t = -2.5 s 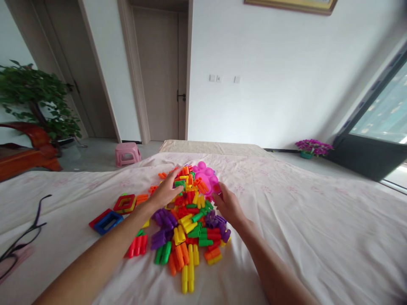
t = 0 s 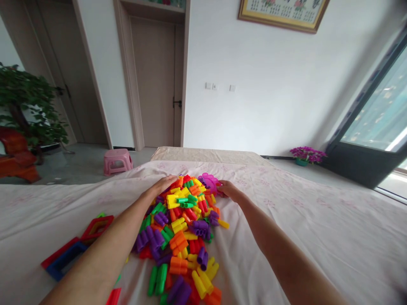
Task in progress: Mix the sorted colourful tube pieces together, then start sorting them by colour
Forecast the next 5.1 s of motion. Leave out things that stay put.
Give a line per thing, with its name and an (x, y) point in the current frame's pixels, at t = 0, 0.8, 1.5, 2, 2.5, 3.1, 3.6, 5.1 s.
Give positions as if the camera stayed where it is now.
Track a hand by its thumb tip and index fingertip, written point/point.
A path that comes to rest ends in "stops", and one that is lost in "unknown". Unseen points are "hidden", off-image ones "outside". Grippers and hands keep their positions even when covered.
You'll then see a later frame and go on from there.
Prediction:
pink paw-shaped plastic scoop: (211, 183) (203, 187) (207, 169) (182, 178) (203, 187) (184, 185) (211, 193) (185, 190)
pile of colourful tube pieces: (182, 225) (184, 239) (178, 240) (179, 237) (181, 239) (174, 250) (170, 272) (162, 268)
left hand: (179, 178)/(180, 179) (186, 189)/(191, 187) (152, 193)/(154, 192) unknown
right hand: (216, 189)/(215, 188) (207, 197)/(204, 188) (217, 173)/(213, 168) (195, 178)/(190, 175) (216, 191)/(211, 189) (206, 195)/(198, 192) (231, 204)/(224, 193) (204, 203)/(200, 191)

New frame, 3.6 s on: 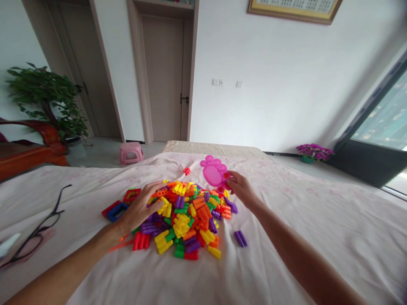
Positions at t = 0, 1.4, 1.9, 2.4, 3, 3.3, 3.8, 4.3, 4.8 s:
pink paw-shaped plastic scoop: (214, 173) (196, 170) hidden hidden (174, 179) (220, 181) (224, 188) (215, 193) (212, 193)
pile of colourful tube pieces: (186, 218) (180, 217) (174, 211) (160, 204) (149, 212) (136, 215) (139, 217) (142, 216) (141, 214)
left hand: (161, 202)/(166, 186) (152, 199)/(159, 186) (216, 256)/(216, 238) (173, 237)/(176, 224) (129, 205)/(135, 202) (181, 244)/(185, 232) (183, 233)/(186, 231) (178, 210)/(177, 204) (190, 213)/(191, 211)
right hand: (228, 182)/(223, 175) (208, 181)/(206, 173) unknown

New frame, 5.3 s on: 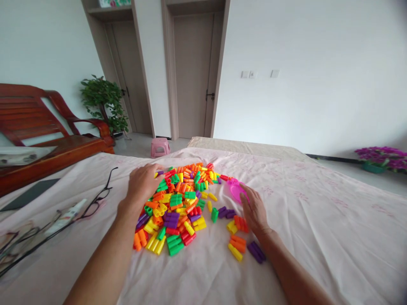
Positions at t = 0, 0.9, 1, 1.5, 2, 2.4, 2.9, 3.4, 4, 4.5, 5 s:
pink paw-shaped plastic scoop: (236, 191) (236, 191) (236, 191) (236, 191) (236, 191) (236, 191) (236, 191) (231, 189) (217, 159) (198, 164) (231, 166)
left hand: (164, 175)/(164, 170) (176, 175)/(177, 175) (187, 180)/(188, 179) (179, 172)/(177, 163) (191, 184)/(193, 173) (187, 180)/(188, 179) (154, 170)/(154, 163) (145, 182)/(151, 178) stops
right hand: (241, 196)/(238, 185) (237, 193)/(233, 186) (220, 192)/(216, 182) (206, 174)/(200, 169) (202, 177)/(198, 175) (194, 181)/(189, 179) (249, 189)/(256, 183) (240, 193)/(244, 191) (231, 160)/(230, 161) (212, 167)/(210, 167) (242, 166)/(241, 168)

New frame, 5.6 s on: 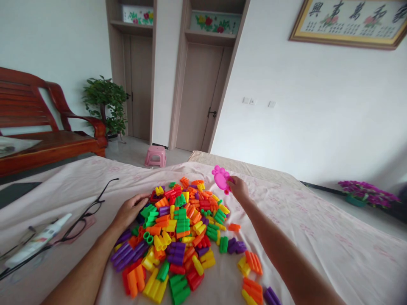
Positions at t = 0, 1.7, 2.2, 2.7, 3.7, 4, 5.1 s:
pink paw-shaped plastic scoop: (221, 179) (227, 184) (226, 205) (227, 200) (228, 190) (215, 192) (270, 227)
pile of colourful tube pieces: (173, 233) (173, 233) (176, 233) (182, 245) (190, 236) (190, 240) (180, 248)
left hand: (148, 198)/(151, 195) (146, 196)/(151, 194) (165, 204)/(165, 200) (178, 203)/(177, 202) (195, 183)/(193, 179) (198, 187)/(197, 186) (143, 283)/(154, 229)
right hand: (229, 182)/(228, 181) (236, 187)/(232, 185) (230, 209)/(225, 207) (223, 220)/(216, 215) (233, 197)/(230, 195) (218, 202)/(215, 201) (269, 229)/(265, 226)

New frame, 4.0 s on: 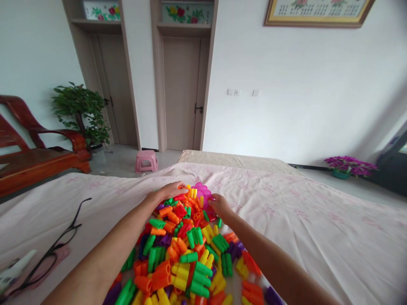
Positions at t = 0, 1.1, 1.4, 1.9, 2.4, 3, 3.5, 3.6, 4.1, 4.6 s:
pink paw-shaped plastic scoop: (203, 195) (252, 214) (254, 237) (217, 232) (201, 204) (262, 237) (239, 260) (234, 263) (195, 199) (229, 204)
pile of colourful tube pieces: (183, 250) (169, 266) (167, 264) (177, 257) (177, 262) (173, 249) (174, 240) (173, 239) (163, 251) (163, 246)
left hand: (187, 190)/(186, 189) outside/(133, 253) outside/(138, 286) outside/(173, 245) (180, 237)/(172, 210) outside outside/(230, 294) (214, 290)/(222, 271) (169, 222)/(171, 213) (147, 195)/(155, 194)
right hand: (210, 202)/(207, 201) (263, 224)/(260, 220) (269, 248)/(264, 244) (220, 250)/(217, 249) (209, 217)/(205, 215) (276, 249)/(270, 245) (247, 284)/(245, 286) (232, 273)/(231, 279) (214, 212)/(212, 214) (238, 211)/(235, 209)

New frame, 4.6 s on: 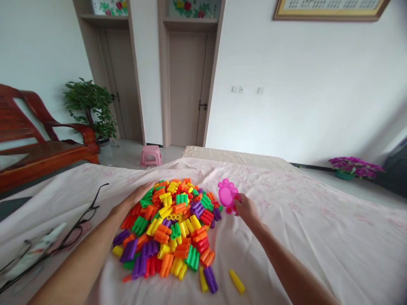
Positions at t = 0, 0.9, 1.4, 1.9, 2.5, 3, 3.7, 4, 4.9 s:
pink paw-shaped plastic scoop: (228, 195) (231, 198) (249, 197) (248, 196) (255, 190) (250, 193) (253, 192) stops
pile of colourful tube pieces: (169, 226) (194, 235) (195, 230) (201, 229) (195, 237) (199, 238) (210, 236) (212, 233) (211, 219)
left hand: (156, 183)/(162, 183) (208, 184)/(212, 184) (180, 176)/(182, 177) (209, 180)/(212, 180) (154, 195)/(157, 190) (187, 189)/(190, 191) outside/(203, 268) (197, 279)/(216, 263) (239, 279)/(250, 271)
right hand: (235, 201)/(233, 199) (242, 209)/(237, 204) (259, 204)/(256, 203) (258, 204)/(254, 203) (263, 198)/(259, 198) (258, 201)/(255, 201) (261, 201)/(257, 200) stops

